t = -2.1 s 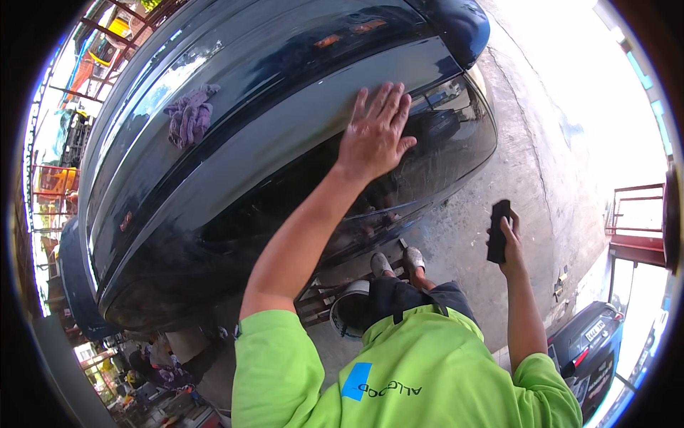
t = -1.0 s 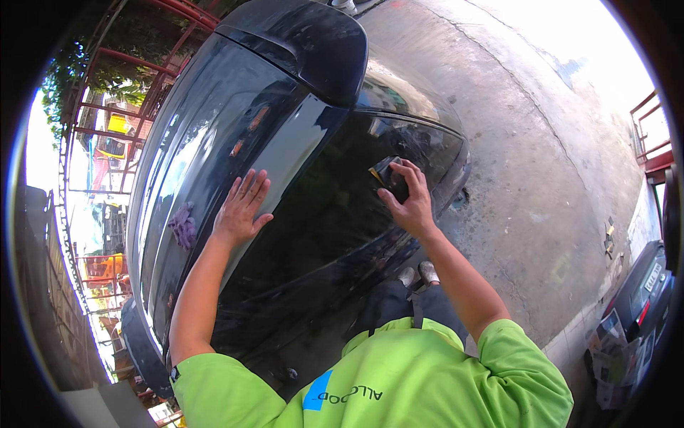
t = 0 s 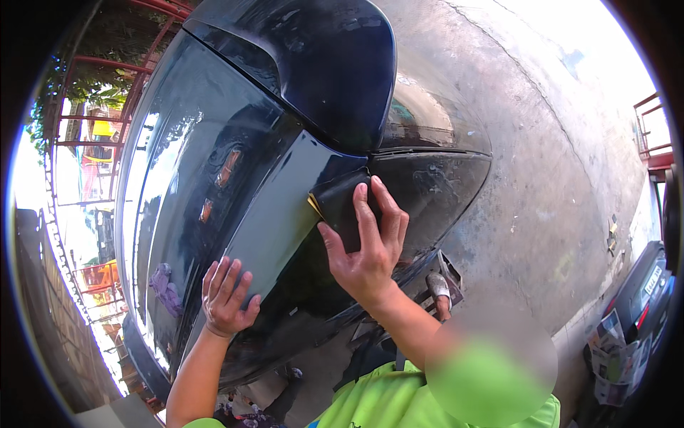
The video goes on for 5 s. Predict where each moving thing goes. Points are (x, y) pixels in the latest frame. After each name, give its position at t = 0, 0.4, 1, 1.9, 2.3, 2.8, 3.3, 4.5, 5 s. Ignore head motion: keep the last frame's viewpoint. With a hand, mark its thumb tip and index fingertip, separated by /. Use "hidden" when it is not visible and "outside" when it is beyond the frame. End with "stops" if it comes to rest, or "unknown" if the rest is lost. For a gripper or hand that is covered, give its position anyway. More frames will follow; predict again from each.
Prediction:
black sanding block with sandpaper: (344, 205) (348, 200) (342, 213) (347, 207) (348, 199) (350, 196) (282, 275) (281, 276) (288, 256)
left hand: (254, 294)/(249, 271) (252, 293)/(249, 272) (243, 281)/(241, 261) (269, 217)/(267, 190) (263, 212)/(262, 187) (257, 214)/(259, 190) (251, 213)/(253, 191) (247, 209)/(250, 191) (244, 209)/(247, 191)
right hand: (327, 222)/(358, 181) (331, 218)/(363, 177) (327, 208)/(363, 176) (335, 209)/(360, 177) (331, 217)/(357, 191) (334, 210)/(366, 185) (283, 284)/(286, 261) (288, 285)/(288, 265) (299, 273)/(293, 250)

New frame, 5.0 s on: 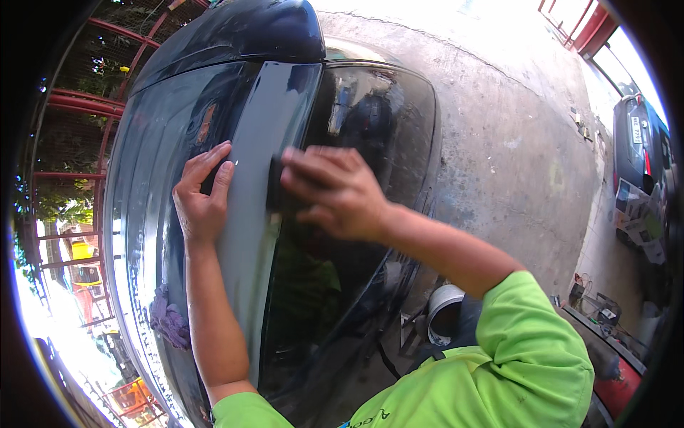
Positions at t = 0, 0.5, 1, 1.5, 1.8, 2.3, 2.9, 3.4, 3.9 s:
black sanding block with sandpaper: (282, 187) (308, 100) (290, 147) (278, 230) (290, 180) (298, 138) (283, 220) (289, 172) (306, 87)
right hand: (302, 212)/(285, 170) (309, 136)/(313, 88) (296, 179)/(297, 130) (289, 246)/(278, 204) (294, 205)/(297, 156) (305, 176)/(307, 129) (286, 237)/(285, 191) (295, 197)/(293, 151) (296, 132)/(313, 89)

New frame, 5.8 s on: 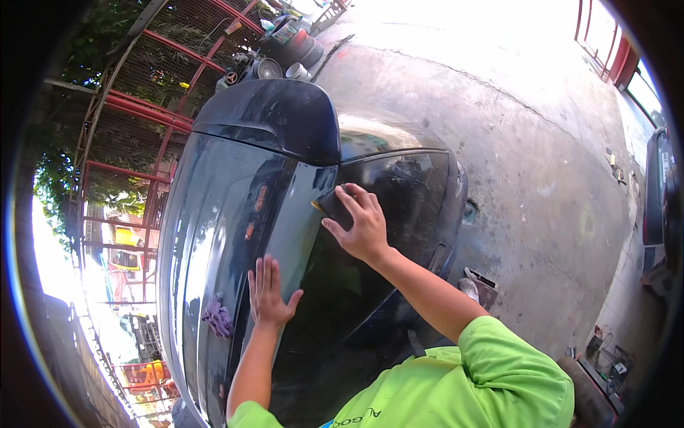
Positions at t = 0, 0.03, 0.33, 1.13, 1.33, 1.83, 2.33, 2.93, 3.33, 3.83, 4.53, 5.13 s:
black sanding block with sandpaper: (335, 207) (329, 204) (321, 187) (327, 187) (311, 176) (307, 179) (331, 182) (327, 191) (329, 203) (329, 193) (318, 201) (329, 177)
left hand: (307, 275)/(287, 242) (301, 282)/(279, 251) (295, 283)/(274, 255) stops
right hand: (338, 221)/(351, 190) (332, 217)/(343, 185) (317, 203)/(320, 173) (320, 200)/(316, 170) (322, 198)/(317, 169) (326, 201)/(317, 173) (326, 198)/(318, 169) (335, 206)/(326, 177) (341, 213)/(330, 186) (335, 207)/(330, 177) (324, 211)/(319, 182) (332, 201)/(332, 172)

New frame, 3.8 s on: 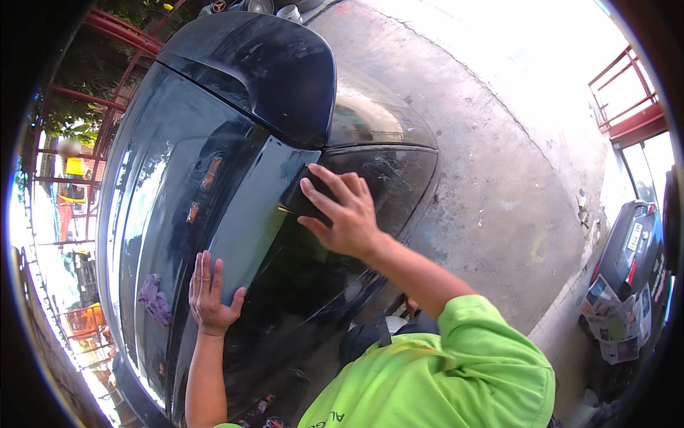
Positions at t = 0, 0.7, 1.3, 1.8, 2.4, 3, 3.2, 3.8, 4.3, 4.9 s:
black sanding block with sandpaper: (301, 195) (286, 205) (306, 172) (310, 178) (308, 177) (272, 178) (300, 177) (298, 179) (254, 152) (280, 164)
right hand: (305, 213)/(307, 176) (291, 217)/(293, 181) (302, 203)/(311, 167) (302, 207)/(312, 171) (301, 207)/(312, 172) (290, 208)/(282, 173) (293, 196)/(284, 160) (285, 189)/(280, 156) (274, 181)/(270, 149) (291, 188)/(283, 155)

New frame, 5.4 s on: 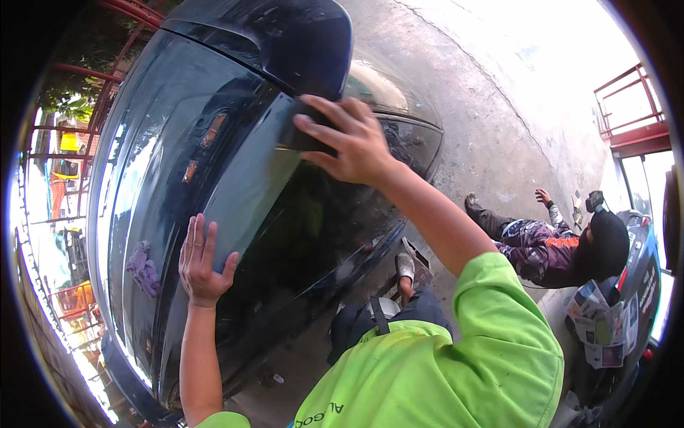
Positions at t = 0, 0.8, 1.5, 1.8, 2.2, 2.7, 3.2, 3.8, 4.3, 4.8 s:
black sanding block with sandpaper: (298, 128) (415, 233) (387, 286) (298, 240) (296, 172) (312, 128) (326, 116) (320, 125) (320, 121) (322, 116)
purple rag: (143, 269) (143, 269) (152, 250) (202, 217) (259, 153) (211, 248) stops
left hand: (232, 250)/(212, 220) (344, 143)/(300, 106) (160, 243)/(140, 240) (211, 199)/(199, 202) (264, 167)/(254, 140) (214, 250)/(197, 235) (217, 249)/(199, 233) stops
right hand: (300, 151)/(295, 116) (420, 234)/(428, 201) (396, 271)/(381, 261) (294, 254)/(305, 224) (285, 180)/(302, 147) (296, 142)/(322, 115) (311, 128)/(338, 106) (307, 120)/(334, 98) (306, 115)/(336, 94) (310, 111)/(339, 96)

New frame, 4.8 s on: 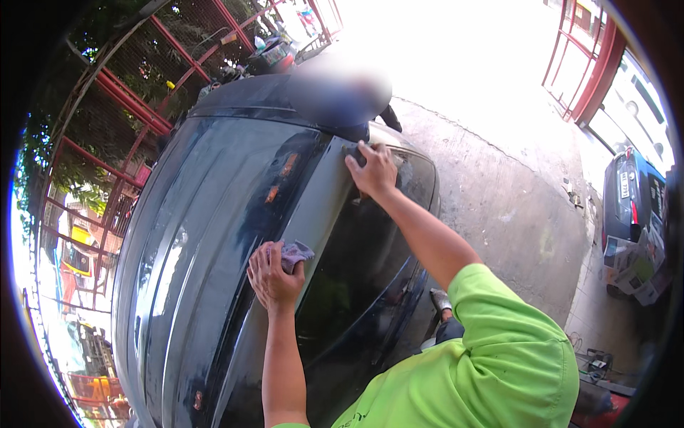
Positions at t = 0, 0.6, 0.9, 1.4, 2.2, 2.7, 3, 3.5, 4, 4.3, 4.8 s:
black sanding block with sandpaper: (356, 154) (362, 146) (361, 147) (364, 147) (368, 149) (370, 148) (366, 148) (365, 153) (361, 159) (361, 166) (355, 169)
right hand: (349, 150)/(363, 141) (352, 159)/(365, 143) (353, 161)/(365, 144) (356, 158)/(367, 142) (361, 160)/(370, 141) (362, 159)/(370, 141) (360, 161)/(368, 142) (360, 162)/(367, 142) (358, 165)/(363, 145) (358, 171)/(363, 150) (355, 169)/(361, 150)

